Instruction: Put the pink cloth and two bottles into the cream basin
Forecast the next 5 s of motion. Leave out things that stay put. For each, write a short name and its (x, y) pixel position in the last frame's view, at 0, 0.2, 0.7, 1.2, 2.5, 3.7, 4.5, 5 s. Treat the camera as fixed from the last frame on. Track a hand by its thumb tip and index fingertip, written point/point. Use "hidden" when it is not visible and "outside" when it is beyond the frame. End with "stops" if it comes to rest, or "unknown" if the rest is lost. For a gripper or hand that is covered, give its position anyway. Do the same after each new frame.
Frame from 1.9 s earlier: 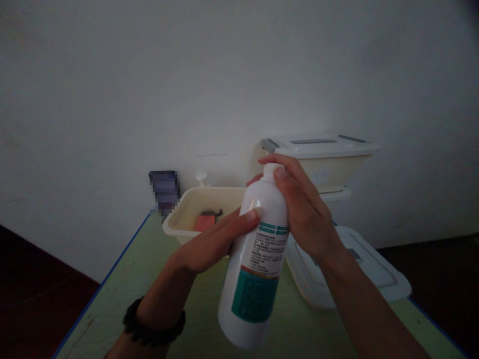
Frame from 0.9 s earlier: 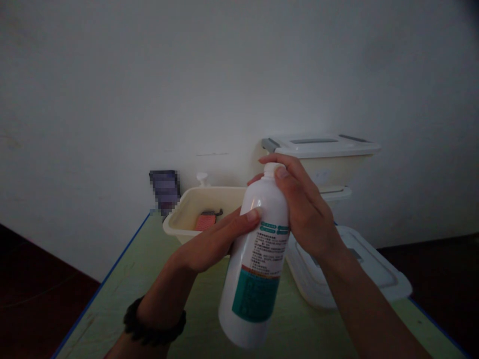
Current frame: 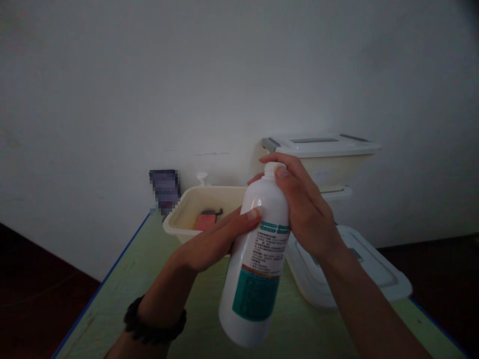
large white bottle with teal label: (257, 256) (258, 257) (258, 256) (257, 254) (195, 208) (219, 204) (208, 205) (211, 204)
left hand: (261, 211)/(280, 214) (261, 210)/(279, 213) (260, 210)/(279, 212) (262, 213)/(278, 216) (167, 176)/(199, 171) (199, 167)/(207, 170) (198, 169)/(207, 175) (201, 170)/(208, 178)
right hand: (280, 168)/(262, 164) (280, 169)/(262, 164) (279, 168)/(262, 164) (278, 169)/(261, 163) (236, 214)/(214, 240) (232, 200)/(219, 196) (218, 213)/(214, 199) (209, 227)/(212, 196)

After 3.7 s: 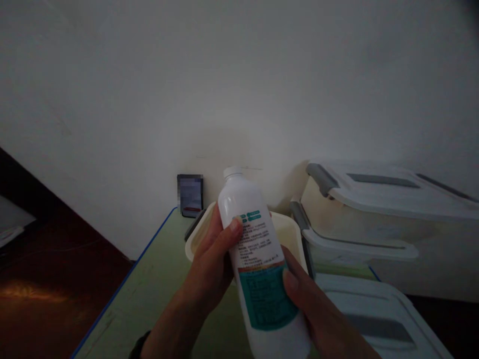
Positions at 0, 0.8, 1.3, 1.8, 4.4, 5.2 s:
large white bottle with teal label: (260, 267) (244, 262) (248, 262) (248, 262) (240, 277) (243, 279)
left hand: (244, 219)/(245, 203) (240, 213)/(243, 209) (242, 214)/(244, 212) (242, 213)/(244, 212) (224, 204)/(236, 198) (228, 207)/(241, 200)
right hand: (280, 272)/(254, 243) (258, 284)/(247, 240) (248, 312)/(246, 238) (243, 316)/(244, 242) unknown

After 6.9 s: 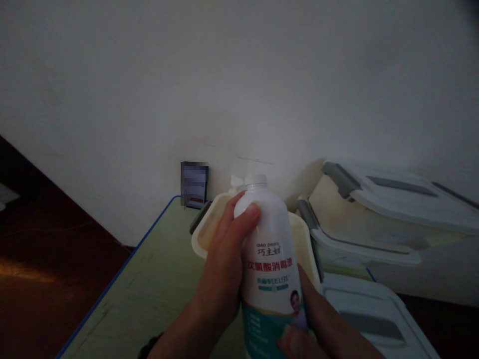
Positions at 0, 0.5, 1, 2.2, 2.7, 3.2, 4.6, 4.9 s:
left hand: (257, 203)/(261, 198) (258, 203)/(262, 196) (256, 203)/(260, 200) (253, 200)/(267, 210) (254, 199)/(267, 208) (254, 200)/(270, 213) (259, 203)/(266, 206) (253, 203)/(268, 198)

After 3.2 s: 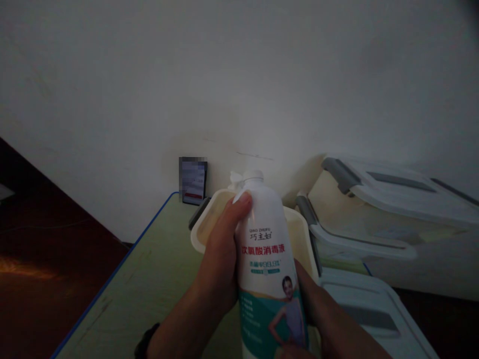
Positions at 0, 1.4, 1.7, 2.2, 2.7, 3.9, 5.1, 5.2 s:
large white bottle with teal label: (267, 273) (272, 271) (274, 271) (277, 272) (278, 272) (278, 272) (296, 277) (304, 281)
left hand: (252, 194)/(268, 207) (256, 196)/(264, 201) (250, 197)/(266, 192) (256, 202)/(264, 187) (256, 200)/(266, 191) (256, 200)/(265, 193) (274, 208)/(273, 197) (278, 213)/(273, 197)
right hand: (274, 349)/(262, 251) (285, 311)/(264, 247) (291, 306)/(264, 245) (299, 297)/(267, 252) (299, 299)/(272, 255) (300, 300)/(270, 253) (309, 355)/(280, 250) outside/(286, 254)

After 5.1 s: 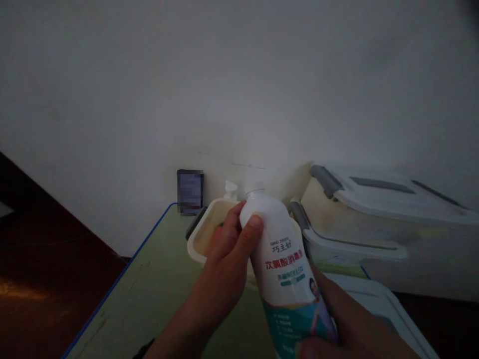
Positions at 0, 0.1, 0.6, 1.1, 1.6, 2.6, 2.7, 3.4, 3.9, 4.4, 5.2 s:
large white bottle with teal label: (284, 278) (291, 282) (324, 298) (351, 327) (299, 329) (298, 344) (298, 342) (297, 339) (296, 340) (297, 341) outside
left hand: (262, 215)/(263, 205) (265, 219)/(263, 205) (299, 263)/(284, 225) unknown
right hand: (296, 350)/(272, 254) (305, 358)/(278, 258) outside/(317, 259) (360, 349)/(366, 271) outside/(296, 258) outside/(289, 255) outside/(288, 255) outside/(285, 259) outside/(288, 258) outside/(284, 289) outside/(286, 281)

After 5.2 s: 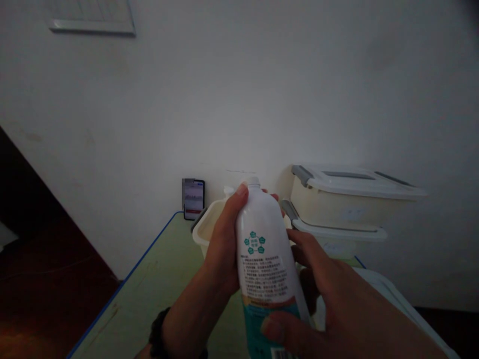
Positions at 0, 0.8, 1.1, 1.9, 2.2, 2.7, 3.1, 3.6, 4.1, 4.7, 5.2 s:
left hand: (245, 185)/(270, 197) (251, 188)/(276, 199) (254, 189)/(279, 202) (257, 194)/(274, 206) (256, 192)/(275, 204) (257, 191)/(276, 204) (258, 192)/(273, 203) (258, 193)/(275, 205) stops
right hand: (256, 318)/(268, 236) (286, 305)/(279, 238) (293, 298)/(284, 239) (285, 295)/(278, 247) (285, 297)/(279, 243) (291, 297)/(281, 238) (287, 296)/(278, 245) (293, 294)/(279, 240) (295, 296)/(280, 239) (298, 294)/(280, 240) (300, 294)/(278, 241)

